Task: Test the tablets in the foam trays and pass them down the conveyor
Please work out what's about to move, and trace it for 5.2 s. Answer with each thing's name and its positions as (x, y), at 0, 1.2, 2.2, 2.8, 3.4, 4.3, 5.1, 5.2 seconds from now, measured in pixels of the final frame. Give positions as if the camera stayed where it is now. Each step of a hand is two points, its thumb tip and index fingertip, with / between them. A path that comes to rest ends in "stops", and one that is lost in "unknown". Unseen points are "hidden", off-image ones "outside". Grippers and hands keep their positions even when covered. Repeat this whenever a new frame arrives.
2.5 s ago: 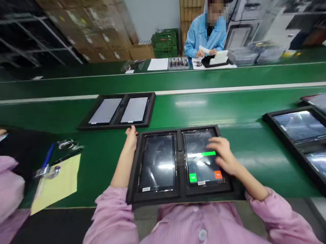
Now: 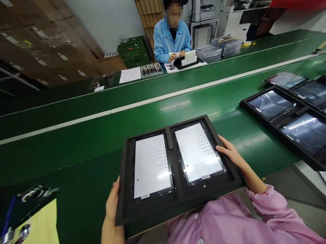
black foam tray with two tablets: (175, 163) (182, 167) stops
left hand: (120, 182)/(129, 168) (141, 188)/(140, 165) (141, 195)/(149, 179) (143, 196)/(150, 180) (146, 187)/(148, 173) (155, 164)/(159, 153) (172, 159)/(171, 146) (170, 159)/(169, 150)
right hand: (216, 145)/(212, 135) (211, 145)/(208, 135) (210, 153)/(203, 142) (209, 163)/(204, 159) (208, 159)/(202, 157) (201, 140)/(200, 135) (198, 137)/(195, 132) (200, 136)/(197, 135)

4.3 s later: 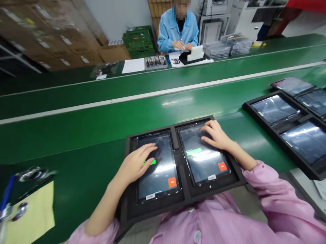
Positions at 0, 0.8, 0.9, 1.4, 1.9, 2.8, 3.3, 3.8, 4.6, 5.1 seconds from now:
left hand: (153, 157)/(158, 147) (170, 154)/(170, 141) (168, 154)/(168, 145) (156, 138)/(157, 138) (164, 133)/(167, 134) (158, 135)/(161, 134) (159, 132)/(164, 135) (161, 136)/(165, 134) (158, 138)/(166, 135) (161, 152)/(167, 135)
right hand: (201, 138)/(200, 133) (198, 135)/(195, 130) (200, 134)/(197, 133) (204, 124)/(200, 128) (200, 120)/(205, 124) (194, 126)/(203, 125) (198, 128)/(201, 124) (202, 127)/(201, 128) (212, 144)/(209, 147) (210, 152)/(204, 153)

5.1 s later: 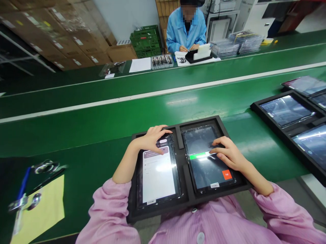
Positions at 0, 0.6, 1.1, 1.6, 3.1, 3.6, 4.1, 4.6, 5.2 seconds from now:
left hand: (165, 151)/(172, 133) (171, 162)/(175, 133) (170, 153)/(173, 141) (172, 151)/(173, 148) (170, 137)/(173, 137) (167, 131)/(169, 134) (165, 129)/(165, 135) (156, 123)/(159, 135) (138, 172)/(127, 161)
right hand: (216, 153)/(210, 154) (220, 145)/(215, 151) (224, 140)/(218, 141) (226, 142)/(219, 139) (225, 142)/(216, 134) (225, 143)/(217, 134) (226, 142)/(217, 136) (224, 141)/(221, 141) (209, 171)/(203, 167)

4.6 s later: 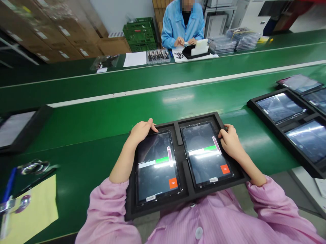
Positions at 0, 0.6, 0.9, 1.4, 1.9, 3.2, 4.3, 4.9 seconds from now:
left hand: (154, 119)/(157, 132) (136, 170)/(124, 159) (139, 180)/(120, 163) (136, 191)/(123, 164) (139, 188)/(127, 163) (174, 138)/(172, 138) (170, 135)/(171, 134) (170, 136)/(171, 137)
right hand: (222, 137)/(218, 137) (207, 166)/(202, 162) (204, 178)/(196, 168) (204, 194)/(200, 178) (222, 136)/(216, 131) (221, 136)/(214, 129) (221, 136)/(214, 125) (221, 136)/(214, 124)

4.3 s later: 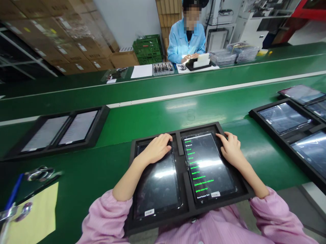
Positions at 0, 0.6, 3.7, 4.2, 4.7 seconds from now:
black foam tray with two tablets: (183, 171) (183, 171) outside (293, 130) (293, 130)
black foam tray with two tablets: (62, 131) (62, 131) (62, 131) (62, 131) (97, 123)
right hand: (224, 146)/(216, 135) (224, 146)/(216, 134) (306, 130)/(300, 134) (236, 130)/(237, 132) (215, 125)/(217, 126)

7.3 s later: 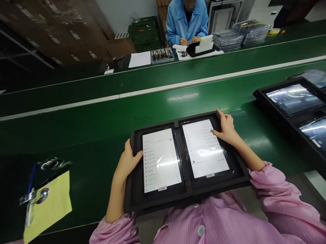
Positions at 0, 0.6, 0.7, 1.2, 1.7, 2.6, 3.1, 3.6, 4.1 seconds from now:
left hand: (141, 148)/(132, 137) (140, 152)/(118, 134) (142, 158)/(127, 135) (151, 166)/(143, 137) (146, 155)/(139, 135) (153, 133)/(159, 126) (168, 137)/(171, 133) (162, 133)/(165, 135) (163, 125)/(166, 128)
right hand: (209, 130)/(215, 109) (212, 132)/(206, 120) (209, 142)/(200, 134) (210, 155)/(203, 156) (209, 144)/(205, 145) (204, 124)/(198, 121) (201, 129)/(196, 127) (208, 117)/(205, 125) (210, 112)/(209, 120)

